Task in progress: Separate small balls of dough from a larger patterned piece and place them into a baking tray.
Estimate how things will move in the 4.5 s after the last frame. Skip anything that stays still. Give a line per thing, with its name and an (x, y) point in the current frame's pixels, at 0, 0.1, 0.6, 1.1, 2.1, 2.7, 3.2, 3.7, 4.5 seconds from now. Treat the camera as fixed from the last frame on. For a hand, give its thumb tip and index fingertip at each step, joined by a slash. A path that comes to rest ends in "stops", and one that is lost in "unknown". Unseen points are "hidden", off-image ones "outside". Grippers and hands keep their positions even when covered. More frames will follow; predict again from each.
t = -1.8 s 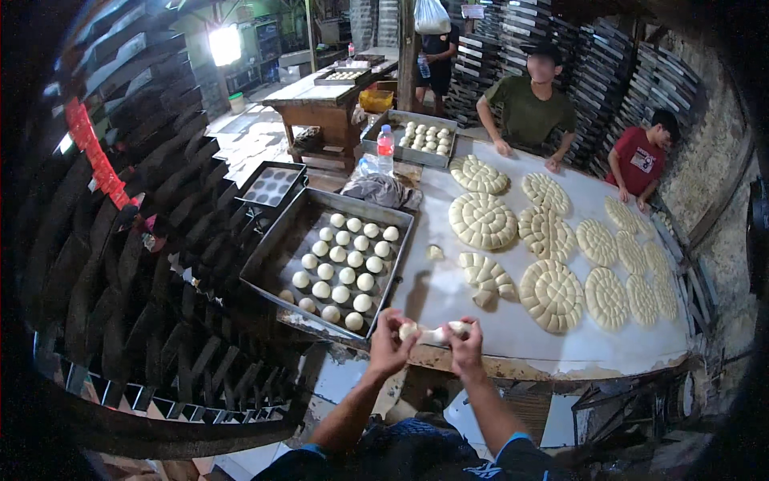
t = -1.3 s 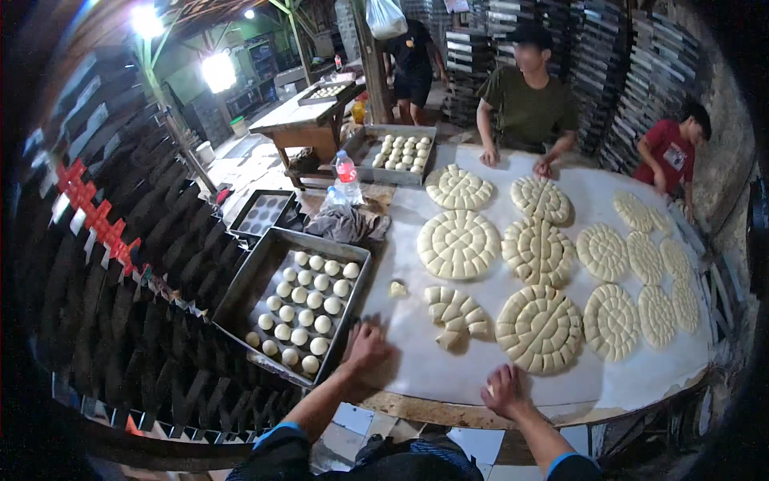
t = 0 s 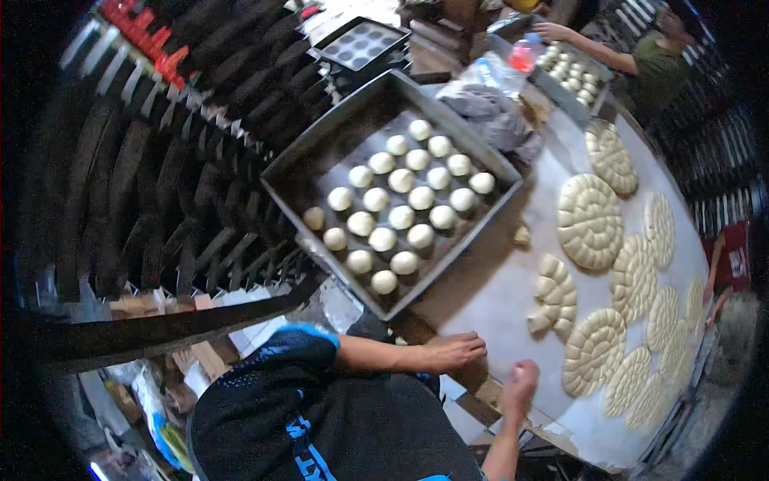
dough ball: (530, 381) (530, 381) (313, 199) stops
short dough chunk: hidden hidden hidden hidden hidden (478, 307) (521, 281) stops
left hand: (466, 356)/(483, 347) (449, 351)/(468, 344) (305, 187)/(312, 182) (490, 279)/(492, 264) (468, 303)/(449, 291) (480, 307)/(469, 290) (464, 274)/(450, 245) (455, 310)/(454, 288) (466, 336)/(473, 329)
right hand: (519, 365)/(521, 363) (536, 365)/(535, 364) (315, 209)/(314, 192) (523, 329)/(525, 330) (513, 318)/(526, 304) (472, 310)/(476, 293) (508, 286)/(518, 266) (488, 326)/(507, 320) (483, 367)/(488, 358)

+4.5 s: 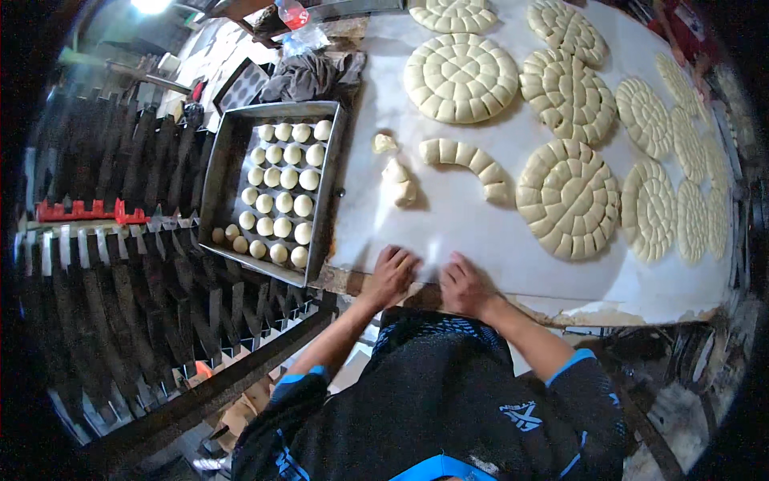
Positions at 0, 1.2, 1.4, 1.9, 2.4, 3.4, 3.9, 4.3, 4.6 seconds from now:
short dough chunk: (400, 183) (400, 183) (400, 183) (400, 183) (400, 183) (382, 263) hidden hidden hidden
left hand: (409, 261)/(409, 251) (395, 197)/(392, 189) (393, 266)/(400, 244) (232, 220)/(226, 204) (252, 194)/(243, 169) (380, 251)/(376, 235) (392, 239)/(387, 227) (417, 271)/(421, 257) (412, 192)/(406, 190)
right hand: (447, 281)/(448, 269) (434, 205)/(436, 201) (441, 252)/(444, 247) (229, 219)/(220, 206) (451, 212)/(454, 213) (399, 281)/(407, 259) (486, 267)/(491, 264) (458, 287)/(459, 274) (447, 230)/(451, 221)

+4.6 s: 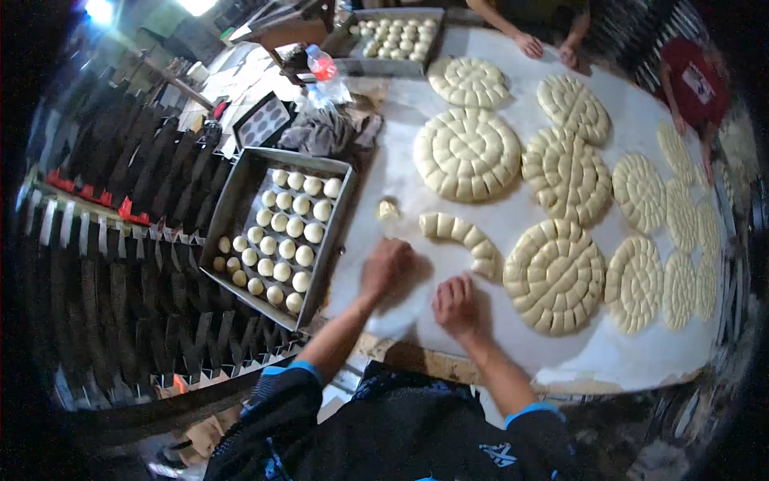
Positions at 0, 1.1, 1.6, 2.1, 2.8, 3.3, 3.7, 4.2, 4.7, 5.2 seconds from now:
dough ball: hidden (346, 268) (255, 252) hidden hidden hidden hidden hidden hidden hidden
dough ball: hidden hidden hidden (335, 243) hidden hidden hidden (315, 247) (291, 243) hidden
left hand: (405, 261)/(399, 258) (249, 234)/(251, 225) (218, 250)/(210, 239) (326, 250)/(325, 223) (247, 283)/(216, 274) (255, 290)/(236, 289) (266, 294)/(245, 292) (281, 293)/(257, 293) (269, 292)/(243, 291) (429, 240)/(427, 200)
right hand: (433, 300)/(438, 292) (345, 258)/(346, 255) (258, 253)/(254, 245) (416, 295)/(420, 281) (407, 298)/(413, 289) (401, 285)/(405, 281) (420, 263)/(422, 262) (312, 245)/(314, 240) (290, 247)/(288, 237) (480, 311)/(482, 315)

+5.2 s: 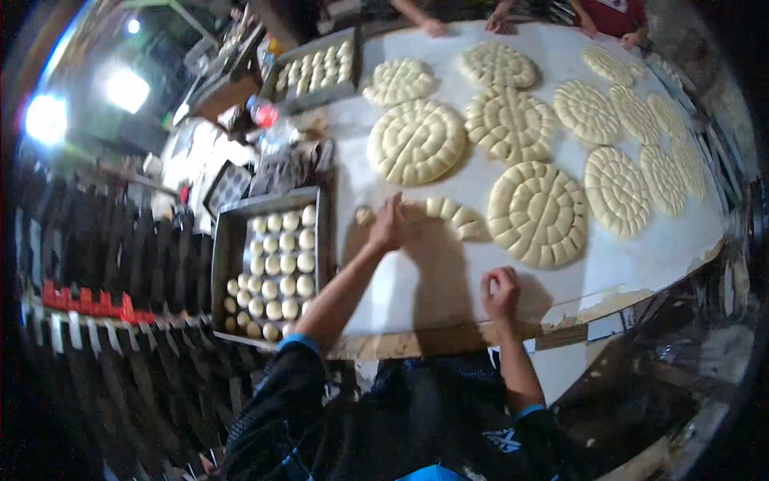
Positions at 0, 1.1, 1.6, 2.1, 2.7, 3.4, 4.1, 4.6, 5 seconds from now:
curved strip of scored dough: (449, 212) (458, 229) (458, 229) (458, 229) (458, 229) (458, 229) (458, 229) (458, 229) (463, 237)
dough ball: hidden (381, 328) (401, 282) hidden hidden hidden (234, 261) hidden hidden
dough ball: hidden hidden (441, 273) hidden hidden hidden (268, 242) hidden hidden
left hand: (429, 227)/(415, 192) (386, 314)/(377, 308) (410, 272)/(396, 263) (395, 281)/(383, 275) (404, 264)/(404, 259) (413, 322)/(418, 301) (248, 264)/(232, 249) (439, 242)/(431, 205) (448, 268)/(436, 252)
right hand: (497, 274)/(500, 277) (415, 298)/(411, 295) (432, 283)/(434, 263) (475, 295)/(478, 285) (446, 283)/(450, 278) (468, 300)/(469, 297) (270, 269)/(264, 257) (460, 277)/(461, 274) (470, 260)/(462, 236)

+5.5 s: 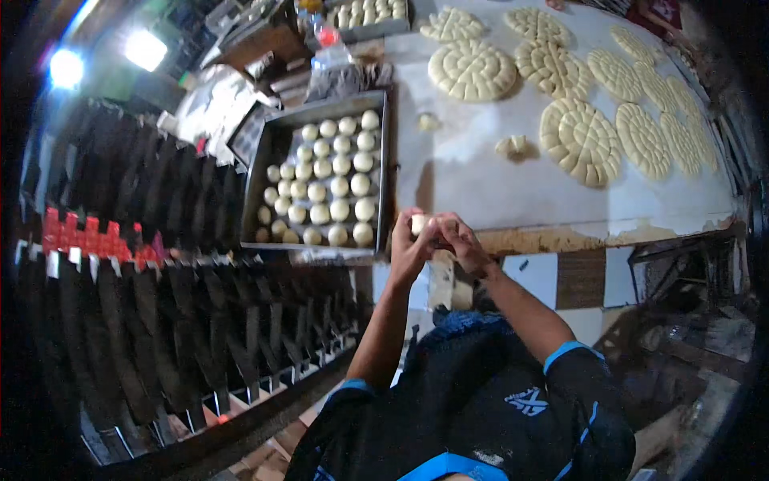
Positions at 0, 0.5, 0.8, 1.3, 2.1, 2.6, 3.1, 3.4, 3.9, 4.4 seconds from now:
curved strip of scored dough: (513, 146) (513, 146) (513, 146) (513, 146) (513, 146) (513, 146) (513, 146) (505, 151) (484, 177) hidden
dough ball: (419, 224) hidden hidden hidden (409, 199) (274, 158) hidden hidden hidden hidden
dough ball: hidden hidden hidden hidden (564, 212) (278, 149) hidden hidden hidden hidden
dough ball: hidden hidden hidden hidden hidden hidden hidden hidden (492, 179) (545, 202)
left hand: (432, 218)/(424, 212) (448, 220)/(440, 213) (484, 168)/(467, 162) (477, 181)/(474, 173) (395, 206)/(397, 185) (279, 174)/(258, 159) (399, 136)/(385, 111) (519, 166)/(507, 142) (481, 173)/(472, 165) (432, 213)/(425, 215)
right hand: (445, 223)/(437, 217) (536, 211)/(539, 202) (499, 194)/(502, 182) (500, 199)/(502, 193) (552, 196)/(552, 201) (282, 154)/(278, 144) (494, 162)/(495, 164) (538, 199)/(541, 197) (501, 183)/(490, 174) (544, 194)/(546, 191)

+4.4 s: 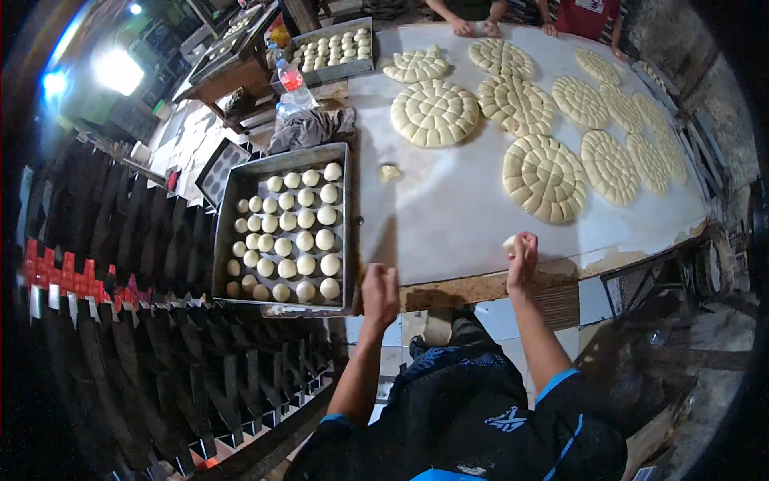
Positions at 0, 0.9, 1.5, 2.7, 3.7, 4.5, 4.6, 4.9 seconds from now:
small dough scrap: (389, 173) (389, 173) (389, 173) (452, 216) (420, 185) stops
dough ball: (511, 245) hidden hidden hidden hidden (490, 254) hidden hidden
left hand: (398, 268)/(391, 269) (425, 213)/(420, 209) (435, 228)/(435, 218) (458, 211)/(459, 201) (421, 293)/(420, 285) (395, 258)/(392, 252) (412, 231)/(404, 225) (401, 252)/(397, 244)
right hand: (509, 238)/(511, 235) (448, 242)/(451, 233) (449, 226)/(448, 220) (462, 208)/(463, 223) (423, 286)/(424, 291) (483, 255)/(487, 249) (453, 244)/(457, 234) (475, 253)/(474, 246)

